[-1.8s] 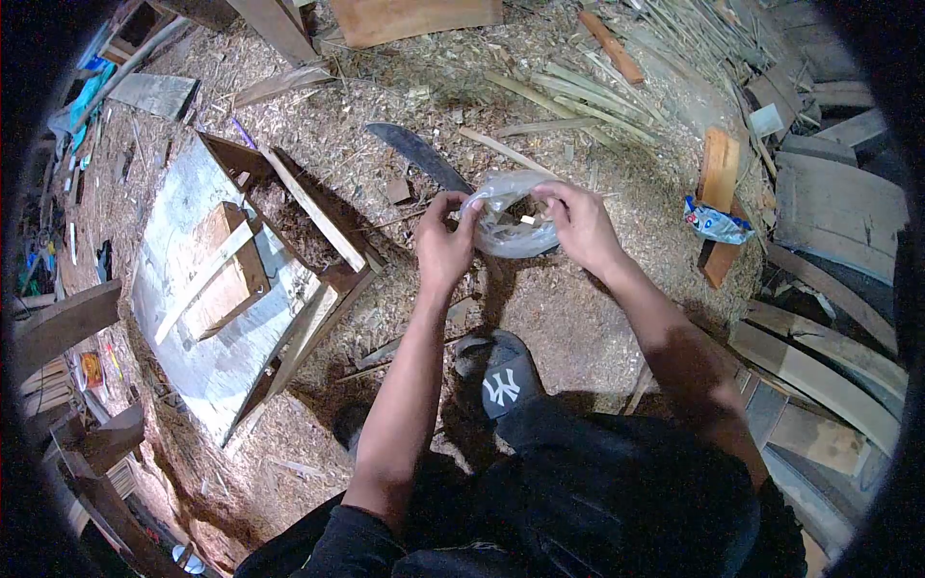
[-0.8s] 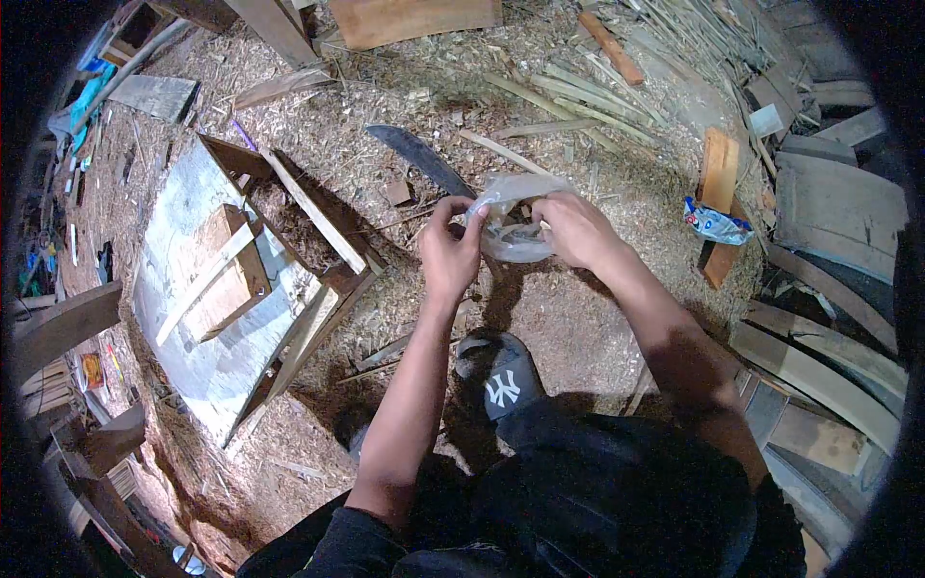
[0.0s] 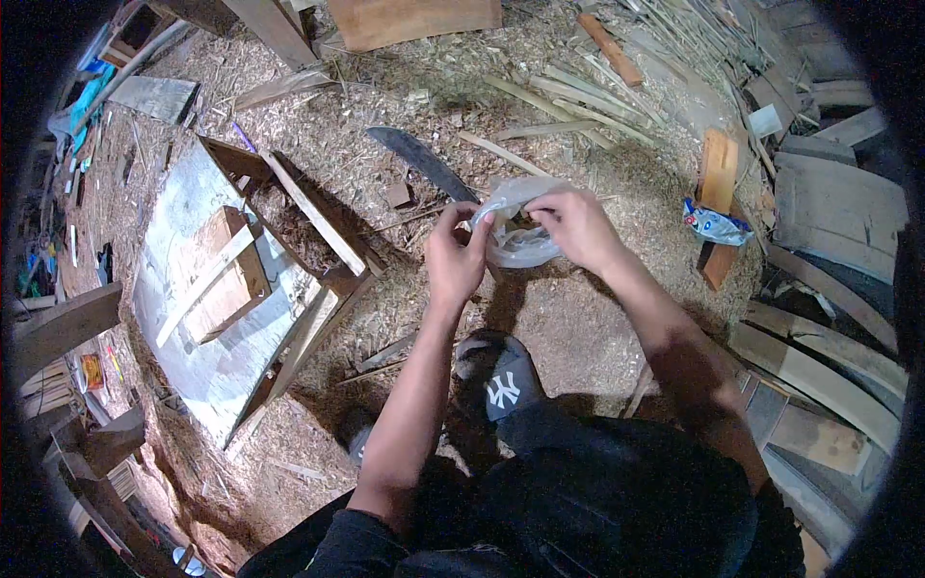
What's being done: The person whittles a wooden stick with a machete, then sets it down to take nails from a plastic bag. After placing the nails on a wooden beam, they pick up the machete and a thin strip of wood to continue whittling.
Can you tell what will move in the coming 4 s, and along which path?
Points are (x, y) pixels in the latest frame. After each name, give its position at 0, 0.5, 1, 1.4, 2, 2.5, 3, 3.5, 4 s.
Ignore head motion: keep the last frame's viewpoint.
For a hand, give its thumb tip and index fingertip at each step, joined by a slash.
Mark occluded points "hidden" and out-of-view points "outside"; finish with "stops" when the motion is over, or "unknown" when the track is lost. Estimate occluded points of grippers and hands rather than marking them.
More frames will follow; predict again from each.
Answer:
clear plastic bag: (522, 223) (521, 222) (519, 223) (523, 222) (525, 220) (515, 216) (524, 212) (526, 213) (542, 205)
left hand: (490, 211)/(480, 209) (497, 214)/(485, 213) (485, 208)/(475, 206) (480, 206)/(470, 207) (474, 203)/(464, 202) (469, 197)/(460, 195) (480, 198)/(471, 191) (482, 200)/(474, 195) (491, 198)/(485, 192)
right hand: (537, 210)/(533, 204) (542, 210)/(532, 199) (545, 206)/(550, 202) (562, 191)/(561, 192) (580, 177)/(587, 186) (546, 205)/(547, 190) (531, 214)/(527, 207) (531, 210)/(530, 204) (549, 202)/(545, 191)

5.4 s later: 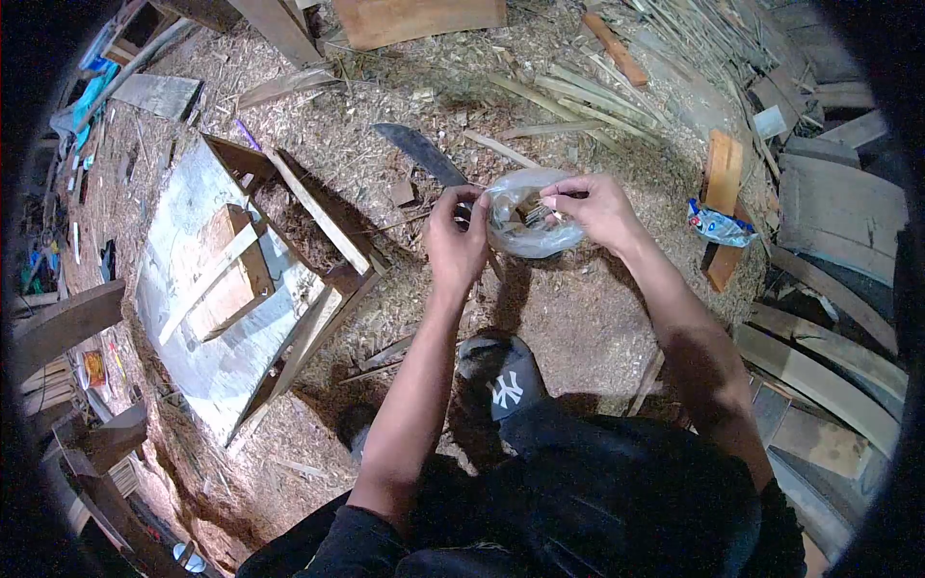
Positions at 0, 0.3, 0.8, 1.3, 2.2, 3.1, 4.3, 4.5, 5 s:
handful of metal nails: (543, 212) (543, 204) (541, 208) (538, 208) (482, 228) (485, 216) (477, 216) stops
left hand: (484, 193)/(478, 190) (484, 195)/(478, 190) (483, 201)/(477, 197) (478, 197)/(475, 192) (444, 186)/(491, 173) (455, 188)/(492, 172) unknown
right hand: (548, 199)/(545, 193) (556, 189)/(552, 185) (553, 191)/(553, 185) (550, 191)/(547, 189) (498, 214)/(490, 210) (526, 195)/(514, 182) (555, 209)/(546, 192) (554, 211)/(543, 190) (576, 192)/(575, 191)

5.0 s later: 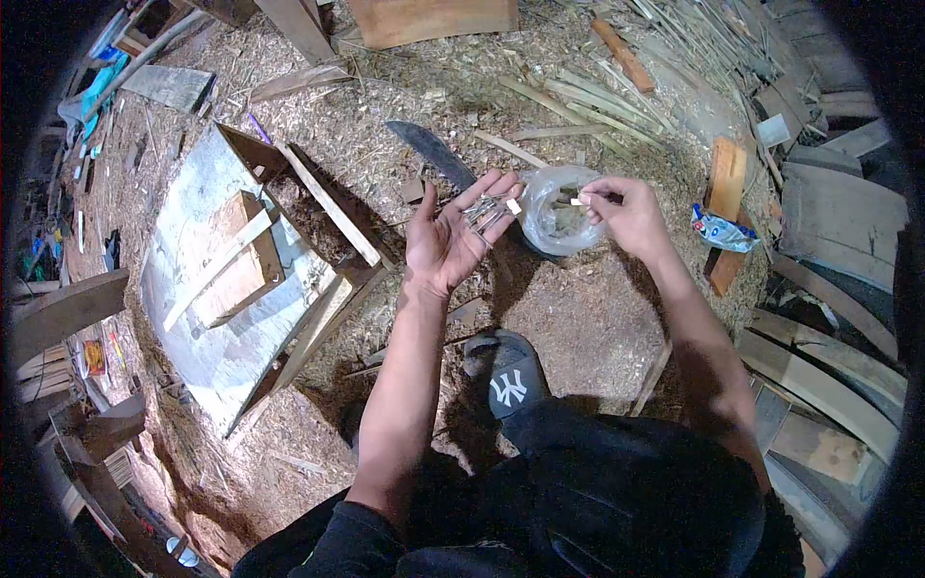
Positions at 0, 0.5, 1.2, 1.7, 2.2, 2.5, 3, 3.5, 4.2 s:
handful of metal nails: (486, 214) (494, 217) (498, 217) (487, 214) (481, 214) (479, 213) (487, 214) (492, 216) (475, 191)
left hand: (428, 174)/(497, 168) (441, 174)/(508, 172) (446, 175)/(514, 179) (441, 174)/(501, 177) (436, 174)/(494, 173) (434, 176)/(493, 174) (443, 175)/(497, 175) (472, 185)/(505, 180) (464, 162)/(477, 156)
right hand: (584, 193)/(582, 192) (535, 205)/(522, 195) (546, 183)/(524, 174) (574, 184)/(560, 176) (563, 204)/(558, 191) (571, 199)/(564, 195) (549, 187)/(545, 182) (542, 183)/(540, 176) (541, 152)/(537, 156)

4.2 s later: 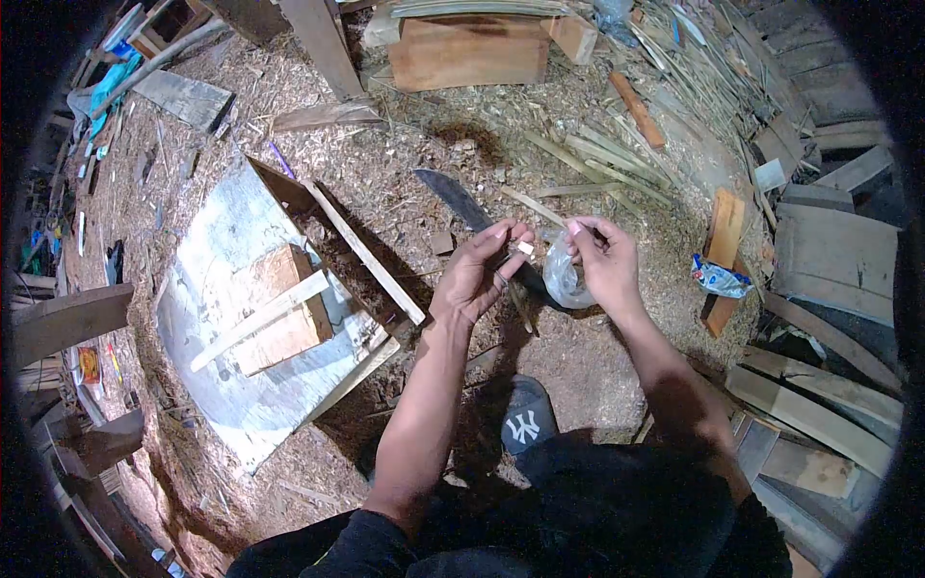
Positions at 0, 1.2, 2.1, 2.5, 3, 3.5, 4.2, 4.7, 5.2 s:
handful of metal nails: (509, 253) (454, 264) (470, 277) (511, 274) (475, 293) hidden hidden hidden hidden
left hand: (502, 227)/(510, 218) (428, 235)/(454, 228) (443, 243)/(471, 239) (483, 235)/(512, 233) (407, 176)/(469, 176) unknown
right hand: (572, 221)/(566, 223) (528, 291)/(528, 285) (527, 282)/(528, 267) (531, 268)/(535, 256) (512, 238)/(461, 135) unknown

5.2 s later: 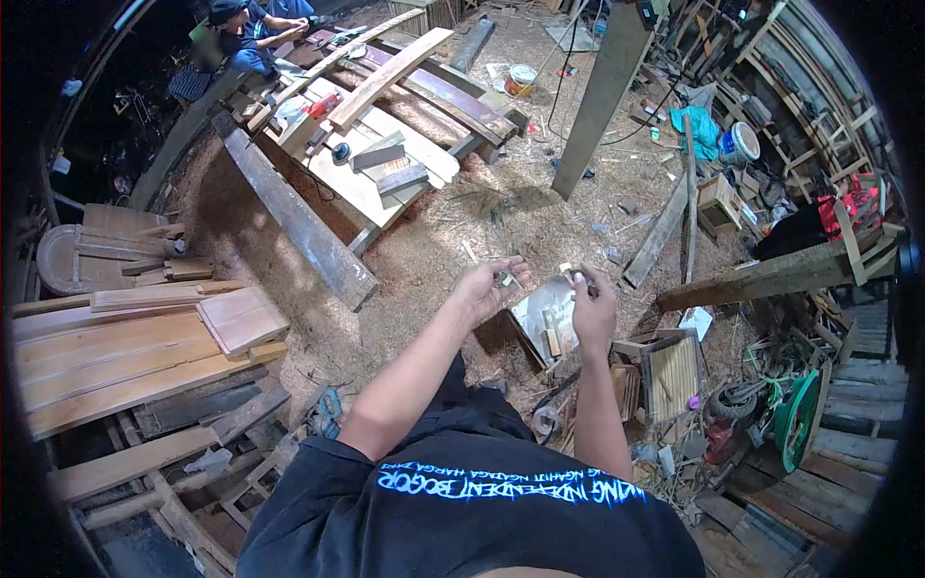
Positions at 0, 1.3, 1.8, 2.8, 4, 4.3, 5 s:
handful of metal nails: (506, 279) (451, 133) (460, 121) (484, 121) (480, 115) stops
left hand: (508, 258)/(519, 257) (446, 120)/(462, 123) (462, 113)/(468, 116) (485, 112)/(487, 116) (476, 108)/(482, 111) stops
right hand: (580, 276)/(582, 265) (516, 124)/(511, 130) (519, 157)/(516, 166) (541, 216)/(538, 228) (539, 221)/(536, 231) (537, 223)/(534, 232) (530, 218)/(527, 230)

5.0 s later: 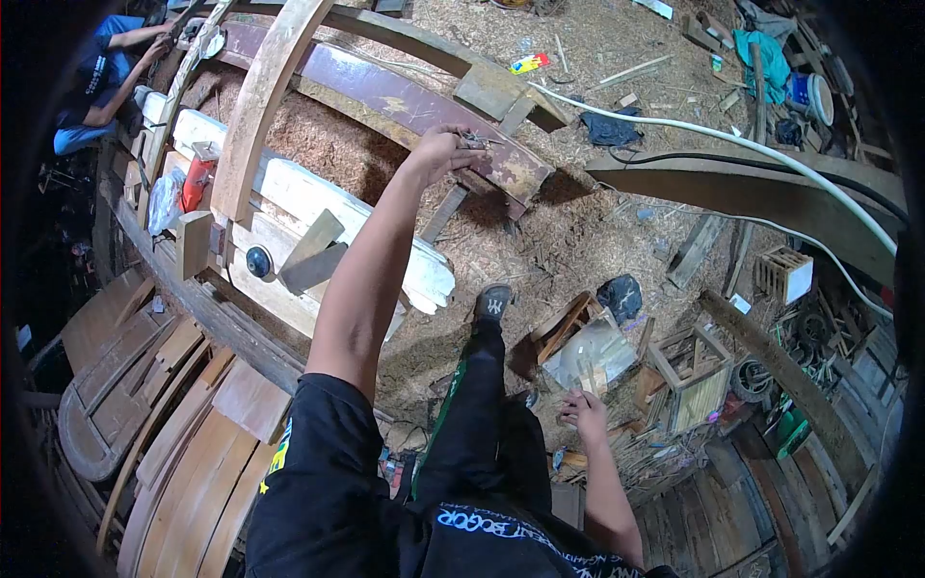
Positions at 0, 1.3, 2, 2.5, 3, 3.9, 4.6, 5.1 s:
left hand: (460, 136)/(467, 126) (469, 140)/(476, 123) (405, 168)/(419, 170) (382, 204)/(393, 199) (414, 171)/(412, 164) (439, 146)/(435, 141) (410, 192)/(407, 183) (372, 324)/(367, 322)
right hand: (576, 387)/(570, 389) (568, 389)/(562, 389) (632, 307)/(610, 294) (580, 237)/(570, 226) (545, 158)/(542, 149) (545, 144)/(541, 140) (550, 200)/(551, 172) (543, 405)/(584, 373)

